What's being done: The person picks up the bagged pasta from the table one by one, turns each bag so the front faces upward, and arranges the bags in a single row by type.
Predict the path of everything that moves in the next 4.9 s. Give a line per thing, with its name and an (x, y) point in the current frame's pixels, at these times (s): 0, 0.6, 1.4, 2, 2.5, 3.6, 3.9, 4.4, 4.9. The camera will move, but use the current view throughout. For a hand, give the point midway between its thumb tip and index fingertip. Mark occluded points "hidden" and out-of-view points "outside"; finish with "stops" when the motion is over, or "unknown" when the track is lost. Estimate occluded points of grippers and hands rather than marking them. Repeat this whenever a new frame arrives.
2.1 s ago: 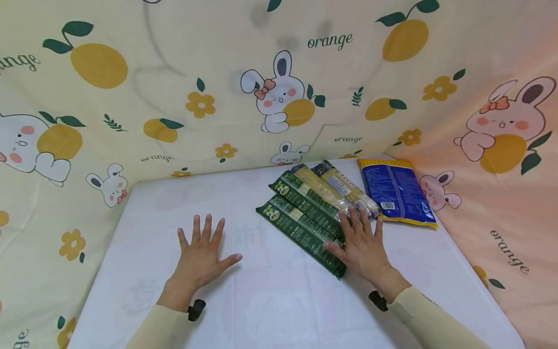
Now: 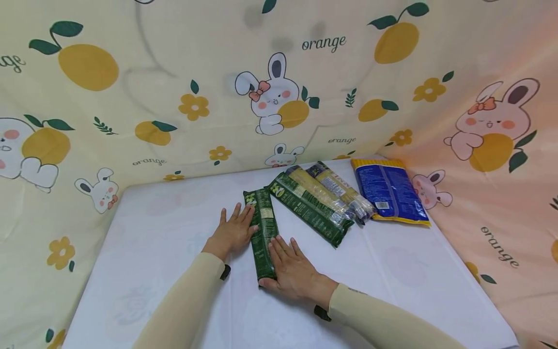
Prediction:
green Olivoila spaghetti bag: (263, 238) (262, 238) (264, 237) (265, 235) (264, 231) (264, 232) (263, 224) (263, 212) (263, 206)
right hand: (270, 261) (268, 263) (278, 264) (281, 251) (279, 244) (287, 257) (287, 254) (283, 245) (281, 242)

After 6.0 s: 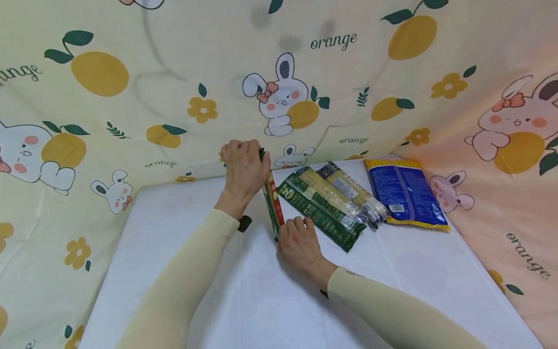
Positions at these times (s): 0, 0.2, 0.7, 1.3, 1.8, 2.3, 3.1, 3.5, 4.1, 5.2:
green Olivoila spaghetti bag: (273, 202) (273, 202) (272, 203) (269, 199) (259, 203) (248, 212) (247, 225) stops
left hand: (269, 153) (266, 153) (268, 155) (259, 159) (247, 156) (237, 168) (236, 179) (241, 183) (240, 188) (269, 233)
right hand: (289, 237) (286, 238) (286, 238) (283, 232) (276, 240) (265, 247) (268, 250) (268, 254) (267, 253) (276, 253)

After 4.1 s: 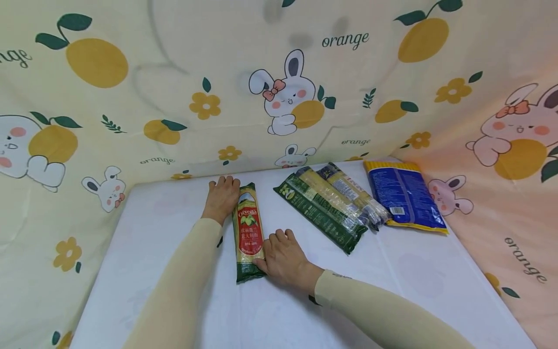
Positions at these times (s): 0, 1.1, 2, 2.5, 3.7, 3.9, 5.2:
green Olivoila spaghetti bag: (248, 232) (249, 230) (240, 229) (213, 230) (166, 236) stops
green Olivoila spaghetti bag: (319, 213) (319, 213) (319, 213) (319, 213) (319, 213) (319, 213) (306, 222)
left hand: (240, 188) (270, 234) (258, 236) (230, 236) (183, 244) unknown
right hand: (269, 255) (277, 254) (308, 227) (320, 217) unknown

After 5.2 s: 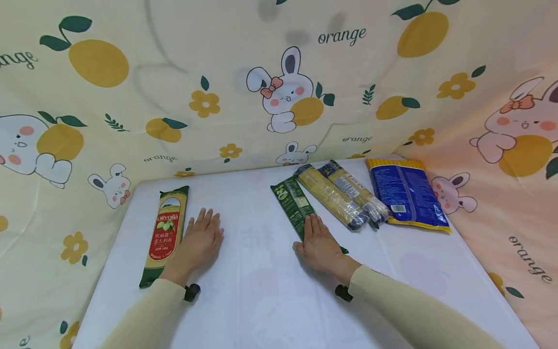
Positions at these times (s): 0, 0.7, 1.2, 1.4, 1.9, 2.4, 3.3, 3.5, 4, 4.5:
green Olivoila spaghetti bag: (305, 219) (279, 236) (282, 238) (283, 239) (283, 240) (279, 224) (277, 205) stops
left hand: (226, 223) (275, 212) (273, 199) (274, 194) (274, 191) (265, 173) (262, 155) (262, 154) (260, 154) (266, 157)
right hand: (306, 229) (283, 246) (302, 252) (307, 256) (306, 256) (303, 245) (302, 235) (300, 236) (299, 235) (294, 237)

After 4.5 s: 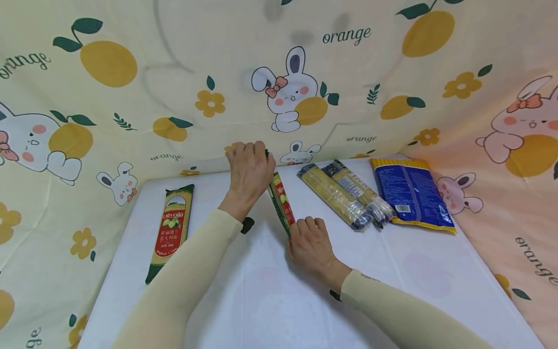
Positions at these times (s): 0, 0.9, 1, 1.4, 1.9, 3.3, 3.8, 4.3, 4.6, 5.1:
green Olivoila spaghetti bag: (281, 202) (275, 205) (274, 205) (273, 204) (260, 207) (245, 227) stops
left hand: (270, 156) (264, 159) (261, 159) (261, 161) (245, 160) (232, 181) (234, 184) (239, 196) (248, 214) (259, 224)
right hand: (297, 236) (294, 240) (297, 239) (292, 236) (275, 242) (265, 250) (266, 251) (266, 247) (266, 251) (263, 258)

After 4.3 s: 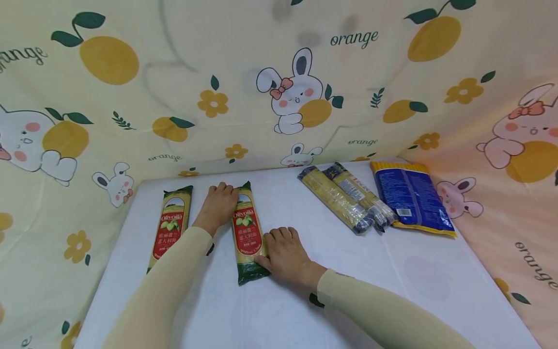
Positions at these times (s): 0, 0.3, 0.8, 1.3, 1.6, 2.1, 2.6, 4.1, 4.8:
green Olivoila spaghetti bag: (248, 233) (246, 232) (246, 230) (241, 226) (236, 226) (215, 228) (207, 229) stops
clear bag of yellow spaghetti: (336, 200) (336, 200) (336, 200) (336, 200) (336, 200) (336, 200) (336, 200) (333, 201) (320, 213)
left hand: (239, 198) (248, 216) (260, 227) (254, 225) (250, 226) (229, 227) (220, 230) stops
right hand: (267, 250) (267, 254) (264, 262) (264, 258) (280, 247) (322, 222) (343, 213) (336, 221) (314, 240)

